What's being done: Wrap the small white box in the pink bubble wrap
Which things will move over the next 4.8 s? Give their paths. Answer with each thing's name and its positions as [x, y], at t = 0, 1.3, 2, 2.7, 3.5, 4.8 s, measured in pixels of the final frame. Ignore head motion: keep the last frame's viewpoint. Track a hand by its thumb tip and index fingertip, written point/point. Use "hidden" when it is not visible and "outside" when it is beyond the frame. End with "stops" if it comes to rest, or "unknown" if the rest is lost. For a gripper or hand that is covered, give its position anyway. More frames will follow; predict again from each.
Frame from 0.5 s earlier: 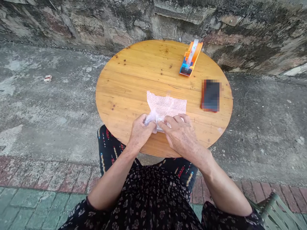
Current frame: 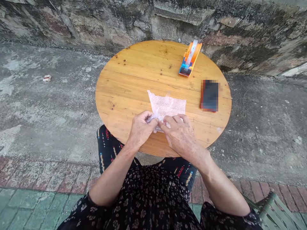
pink bubble wrap: [166, 110] [169, 110] [169, 110] [170, 110] [172, 116] [171, 115]
left hand: [157, 120]/[156, 122] [157, 131]/[167, 131] [157, 132]/[163, 128] [159, 132]/[166, 129] stops
right hand: [166, 128]/[160, 124] [170, 127]/[163, 124] [169, 128]/[164, 128] [169, 129]/[165, 129] [186, 136]/[185, 132] [176, 126]/[175, 130]

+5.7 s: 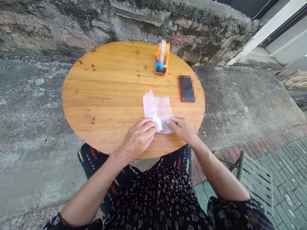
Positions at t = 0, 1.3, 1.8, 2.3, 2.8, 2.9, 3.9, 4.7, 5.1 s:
right hand: [166, 121]/[172, 129] [162, 124]/[164, 112] [160, 128]/[160, 115] [163, 129]/[160, 120] [164, 128]/[157, 121] [162, 128]/[157, 121] [162, 128]/[161, 117] [161, 129]/[157, 115] [161, 128]/[155, 116]

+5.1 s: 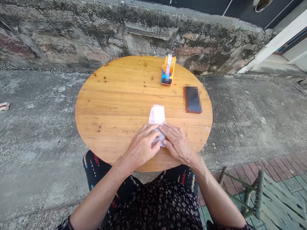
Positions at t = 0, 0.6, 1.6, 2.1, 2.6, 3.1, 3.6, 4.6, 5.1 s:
pink bubble wrap: [157, 124] [158, 124] [159, 124] [159, 125] [159, 131] [158, 131] [158, 132] [159, 133] [158, 130]
left hand: [156, 139]/[159, 140] [157, 139]/[160, 140] [156, 140]/[161, 138] [159, 141]/[162, 140] [160, 138]/[161, 139] [158, 149]/[162, 130] [158, 146]/[163, 135] [156, 144]/[162, 132] [159, 140]/[161, 127]
right hand: [163, 141]/[158, 128] [163, 146]/[160, 131] [159, 146]/[157, 131] [164, 144]/[156, 133] [163, 142]/[158, 140] [163, 140]/[158, 138] [160, 142]/[156, 137] [161, 127]/[153, 130] [164, 126]/[155, 126]

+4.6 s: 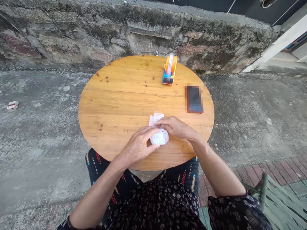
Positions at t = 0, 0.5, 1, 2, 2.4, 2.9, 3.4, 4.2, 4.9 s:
small white box: [159, 137] [158, 132] [157, 128] [157, 131] [157, 135] [156, 134] [155, 135] [156, 136] [156, 137]
left hand: [156, 143]/[162, 131] [159, 139]/[162, 127] [158, 130]/[159, 124] [155, 127]/[154, 122] [156, 140]/[159, 133] [157, 140]/[158, 134] [156, 140]/[157, 134] [157, 143]/[158, 136] [156, 144]/[158, 138]
right hand: [161, 126]/[153, 130] [164, 125]/[155, 125] [169, 129]/[162, 119] [159, 131]/[161, 131] [160, 132]/[157, 129] [163, 119]/[158, 119] [159, 117]/[157, 120] [158, 126]/[156, 128] [158, 126]/[153, 126]

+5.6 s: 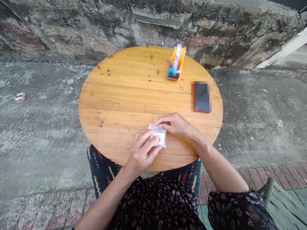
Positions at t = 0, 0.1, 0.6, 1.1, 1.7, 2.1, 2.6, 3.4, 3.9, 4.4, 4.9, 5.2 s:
right hand: [160, 125]/[155, 128] [160, 125]/[154, 129] [165, 126]/[154, 131] [166, 120]/[159, 121] [163, 123]/[157, 124] [161, 124]/[156, 127] [160, 124]/[157, 128] [162, 113]/[158, 116] [161, 115]/[159, 118] [159, 117]/[153, 113] [161, 117]/[155, 115] [161, 117]/[155, 117]

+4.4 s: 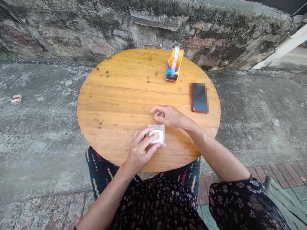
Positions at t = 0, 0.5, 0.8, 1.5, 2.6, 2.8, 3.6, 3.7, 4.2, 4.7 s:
right hand: [157, 118]/[151, 114] [159, 118]/[153, 116] [159, 118]/[154, 118] [160, 125]/[154, 125] [163, 118]/[158, 117] [169, 122]/[163, 123] [165, 125]/[157, 126] [165, 121]/[160, 122] [162, 122]/[159, 123] [160, 122]/[159, 124]

